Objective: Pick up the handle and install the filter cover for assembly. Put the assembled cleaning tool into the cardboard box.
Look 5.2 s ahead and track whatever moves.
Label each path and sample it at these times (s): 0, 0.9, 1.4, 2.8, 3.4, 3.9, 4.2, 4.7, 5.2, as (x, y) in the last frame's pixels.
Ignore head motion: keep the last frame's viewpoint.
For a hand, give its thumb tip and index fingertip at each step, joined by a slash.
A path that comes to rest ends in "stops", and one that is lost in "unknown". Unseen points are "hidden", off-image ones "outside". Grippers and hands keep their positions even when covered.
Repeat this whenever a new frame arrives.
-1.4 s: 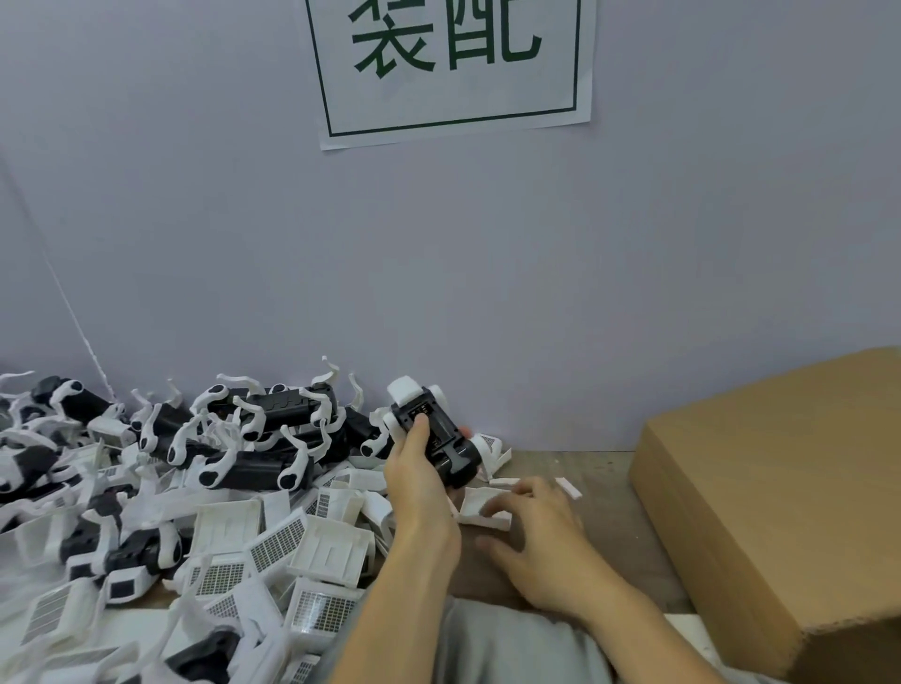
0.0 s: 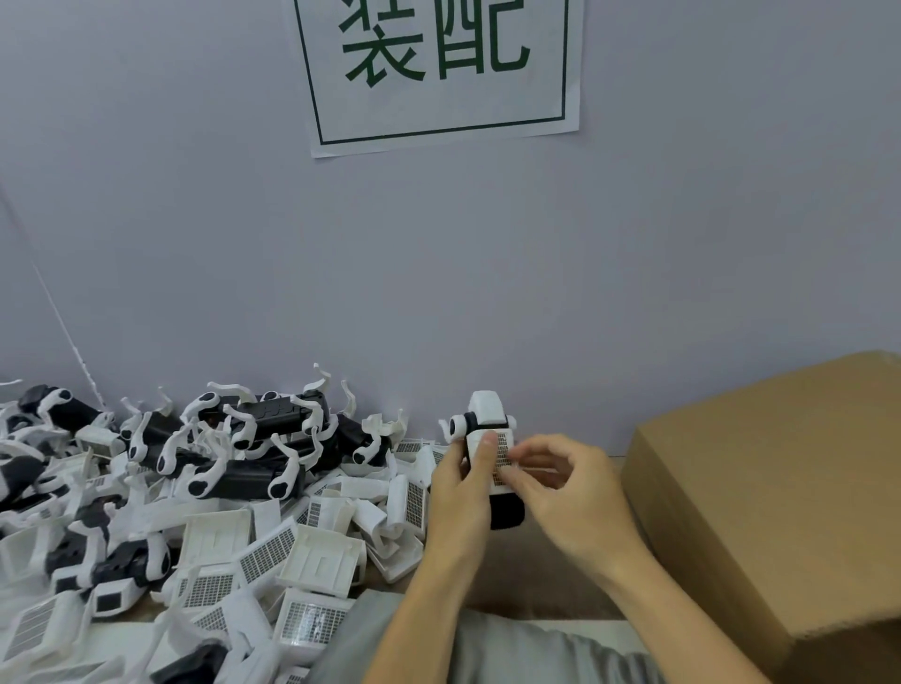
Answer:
black handle body with white legs: (489, 458) (518, 468) (515, 461) (530, 431) (521, 437) (509, 476) outside hidden hidden
white filter cover with grille: (490, 456) (518, 475) (515, 464) (534, 424) (528, 426) (529, 469) hidden hidden hidden
black handle body with white legs: (273, 417) (273, 417) (273, 417) (273, 417) (273, 417) (273, 417) (273, 417) (273, 417) (300, 382)
left hand: (491, 434)/(506, 425) (499, 440)/(524, 461) (513, 450)/(528, 477) (496, 420)/(524, 438) (444, 409)/(456, 408) (427, 424)/(469, 438) (420, 448)/(440, 444) (441, 432)/(435, 408) (319, 410)/(292, 375)
right hand: (501, 467)/(507, 457) (526, 440)/(514, 456) (524, 453)/(511, 446) (525, 445)/(521, 452) (538, 481)/(521, 434) (507, 513)/(505, 510) (866, 285)/(823, 253) (506, 509)/(476, 500) (506, 524)/(480, 525)

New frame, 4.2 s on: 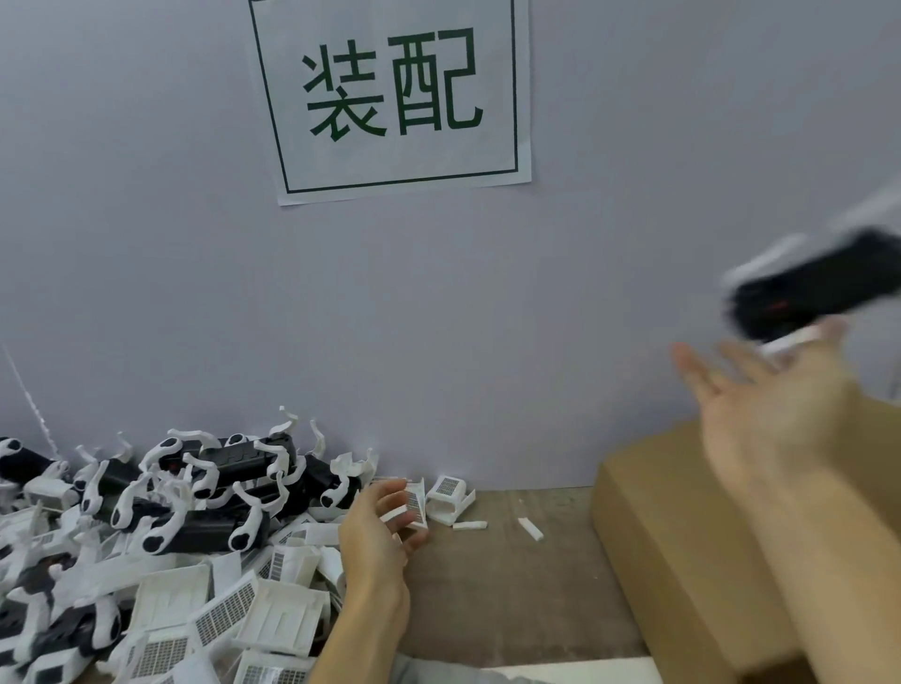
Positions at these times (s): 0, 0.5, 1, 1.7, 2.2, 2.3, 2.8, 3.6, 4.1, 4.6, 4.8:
black handle body with white legs: (237, 463) (237, 463) (263, 427) (307, 370) (515, 481) (529, 484) (429, 525) (487, 517) (483, 500) (396, 507) (404, 506)
left hand: (387, 490)/(407, 485) (408, 473)/(403, 448) (287, 454)/(259, 418) (273, 329)/(278, 329) (517, 565)/(542, 566) (503, 542)/(542, 545) (432, 491)/(443, 496) (492, 543)/(490, 507) (477, 512)/(484, 477) (408, 479)/(417, 493) (392, 492)/(429, 491)
right hand: (786, 328)/(749, 298) (475, 550)/(445, 542) (476, 565)/(450, 567) (466, 536)/(440, 546) (519, 457)/(484, 484) (514, 467)/(500, 489) (416, 577)/(421, 517) (468, 494)/(481, 490) (487, 477)/(481, 484) (477, 527)/(457, 536) (468, 492)/(421, 527)

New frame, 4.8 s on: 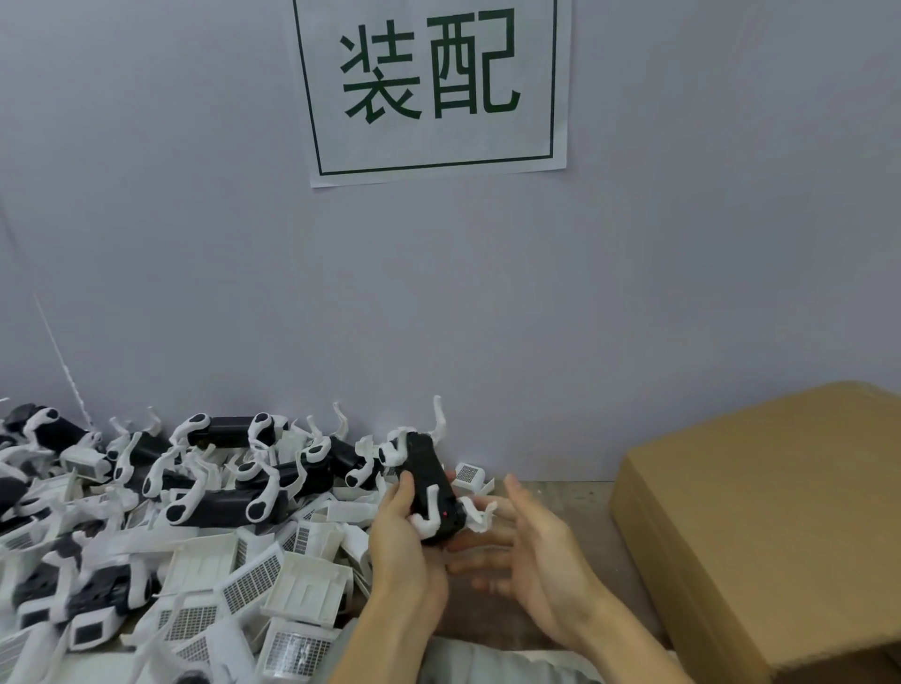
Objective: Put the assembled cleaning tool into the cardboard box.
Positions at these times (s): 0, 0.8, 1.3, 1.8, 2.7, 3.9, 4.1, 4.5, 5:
black handle body with white legs: (429, 487) (453, 491) (455, 489) (450, 492) (453, 491) (326, 440) (346, 446) (461, 488) (487, 497)
white filter cover with grille: (392, 528) (392, 528) (392, 528) (392, 528) (392, 528) (429, 501) (435, 497) (508, 493) (491, 496)
left hand: (414, 474)/(451, 476) (450, 475)/(458, 465) (452, 476)/(460, 462) (448, 475)/(453, 465) (452, 478)/(456, 466) (330, 410)/(339, 407) (365, 410)/(369, 417) (457, 465)/(458, 474) (490, 476)/(493, 475)
right hand: (492, 477)/(444, 510) (464, 522)/(451, 515) (466, 517)/(449, 512) (466, 533)/(445, 515) (463, 525)/(450, 523) (371, 516)/(383, 532) (438, 487)/(446, 520) (502, 484)/(513, 487) (485, 499)/(503, 495)

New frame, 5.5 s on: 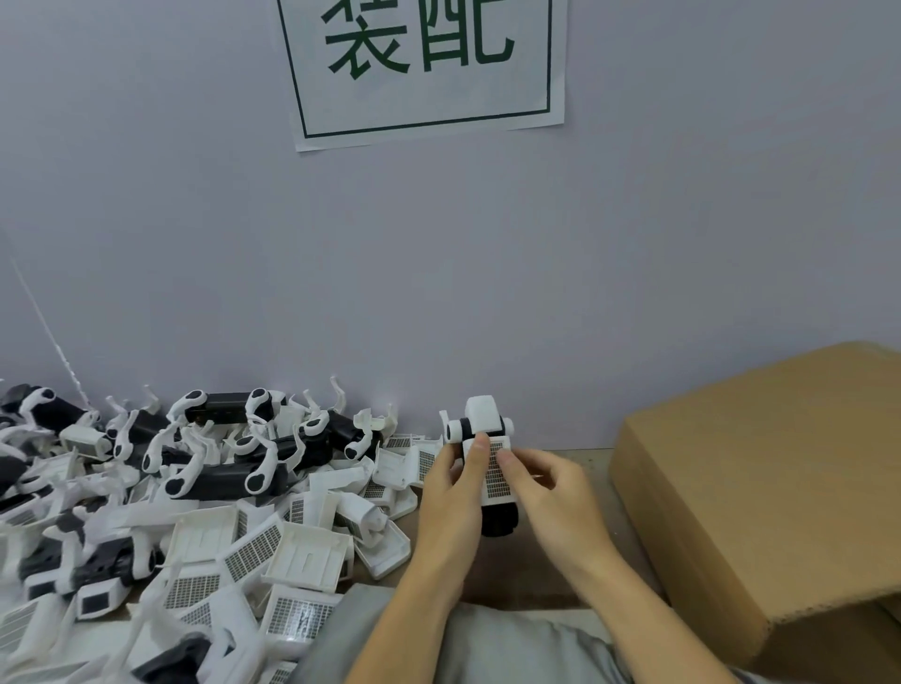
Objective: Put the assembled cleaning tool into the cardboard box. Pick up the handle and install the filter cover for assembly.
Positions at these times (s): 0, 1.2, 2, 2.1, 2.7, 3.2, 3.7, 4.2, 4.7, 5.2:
black handle body with white legs: (489, 465) (484, 458) outside hidden hidden hidden hidden hidden hidden hidden
white filter cover with grille: (490, 471) (483, 451) hidden hidden hidden hidden hidden hidden hidden hidden
black handle body with white legs: (342, 432) (342, 432) (342, 432) (342, 432) (361, 404) (381, 377) (521, 443) (480, 458) (482, 459) (535, 476)
left hand: (480, 437)/(495, 439) (488, 449)/(478, 471) (418, 457)/(452, 461) (442, 460)/(470, 462) (364, 434)/(347, 418) (358, 374)/(362, 371) (487, 485)/(493, 455) (483, 437)/(498, 442) (496, 458)/(493, 452) (531, 497)/(533, 456)
right hand: (497, 451)/(487, 452) (505, 445)/(505, 443) (876, 292)/(802, 323) (692, 347)/(671, 343) (506, 504)/(482, 498) (508, 501)/(482, 499) (543, 433)/(486, 461) (465, 501)/(478, 457) (472, 509)/(471, 492) (511, 444)/(522, 454)

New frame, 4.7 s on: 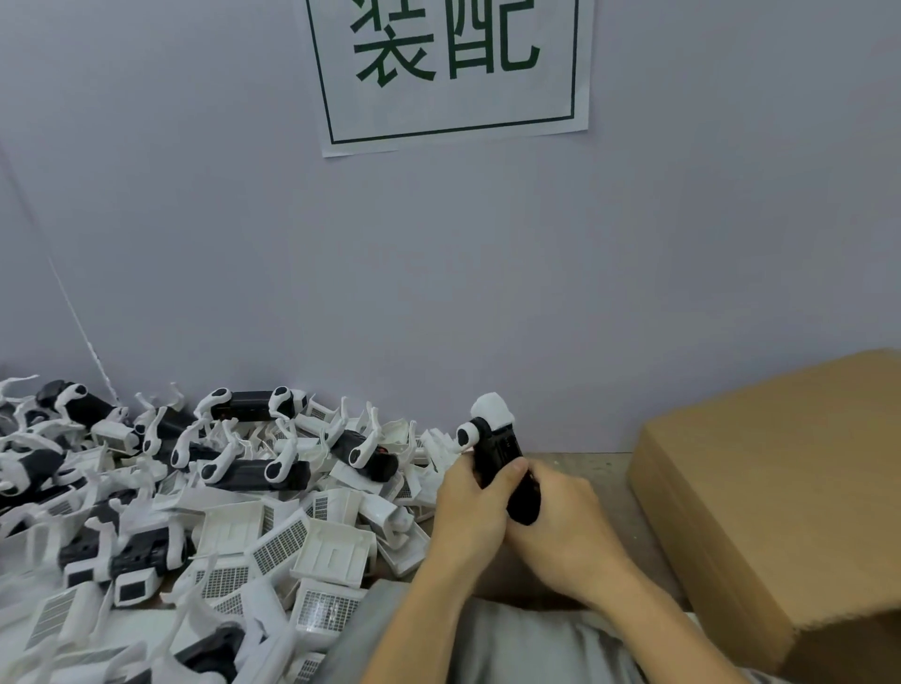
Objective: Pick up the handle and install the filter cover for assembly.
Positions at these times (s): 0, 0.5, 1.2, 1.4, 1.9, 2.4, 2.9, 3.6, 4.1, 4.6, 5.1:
black handle body with white legs: (504, 461) (556, 478) (430, 459) (459, 447) (471, 466) (478, 456) (468, 467) (347, 416) (386, 412) (450, 431) (453, 438)
white filter cover with grille: (405, 551) (405, 551) (405, 551) (405, 551) (405, 551) (405, 551) (405, 551) (405, 551) (462, 531) (522, 521) (525, 555)
left hand: (517, 460)/(513, 454) (552, 500)/(554, 459) (439, 424)/(458, 432) (454, 433)/(495, 442) (473, 453)/(498, 461) (479, 453)/(486, 440) (469, 456)/(476, 450) (352, 382)/(355, 391) (418, 400)/(403, 413) (492, 441)/(460, 422) (486, 437)/(462, 420)
right hand: (494, 510)/(493, 493) (533, 446)/(543, 456) (507, 499)/(491, 495) (484, 486)/(462, 488) (485, 492)/(468, 483) (492, 498)/(485, 505) (484, 503)/(475, 503) (461, 520)/(435, 512) (475, 533)/(481, 523) (550, 482)/(522, 478) (567, 558)/(516, 543)

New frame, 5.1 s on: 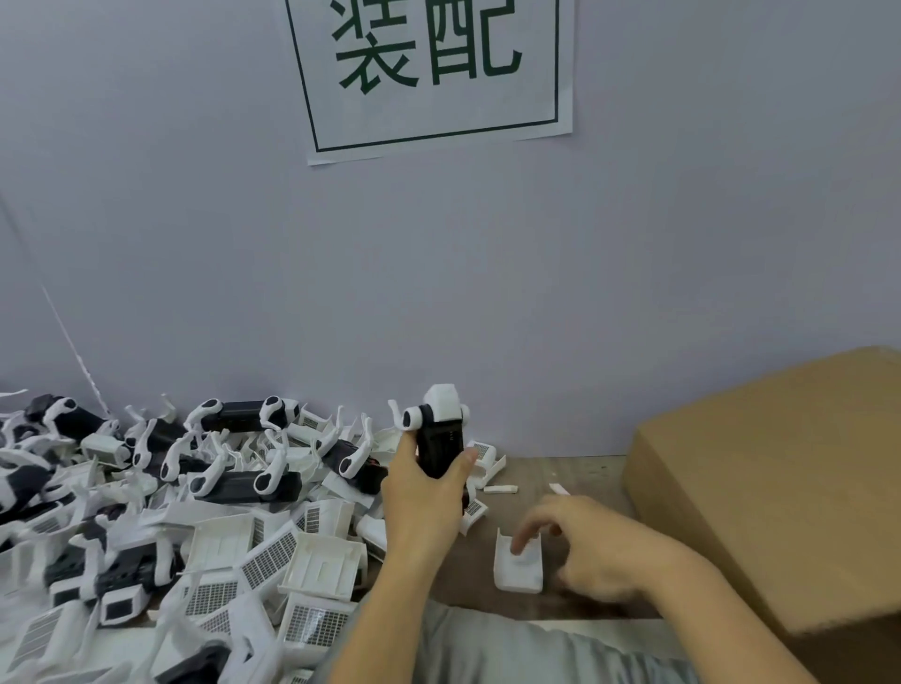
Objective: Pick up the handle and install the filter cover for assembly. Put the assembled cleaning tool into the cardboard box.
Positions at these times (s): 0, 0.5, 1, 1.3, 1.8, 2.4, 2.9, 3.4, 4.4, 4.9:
black handle body with white legs: (442, 446) (459, 456) (479, 461) (478, 463) (488, 458) (521, 471) (510, 466) (534, 430) outside hidden
white filter cover with grille: (518, 563) (504, 460) (496, 467) (512, 452) (492, 462) (519, 480) (509, 467) (544, 420) hidden hidden
left hand: (476, 444)/(452, 427) (450, 424)/(465, 417) (492, 443)/(490, 433) (485, 440)/(485, 427) (498, 443)/(502, 430) (512, 455)/(529, 457) (517, 464)/(525, 452) (475, 426)/(496, 435) (437, 431)/(469, 438) (469, 457)/(476, 449)
right hand: (561, 565)/(509, 551) (524, 442)/(505, 432) (493, 461)/(483, 469) (495, 454)/(494, 462) (483, 470)/(488, 479) (524, 440)/(505, 460) (518, 453)/(507, 444) (538, 445)/(531, 436) outside (534, 496)/(509, 499)

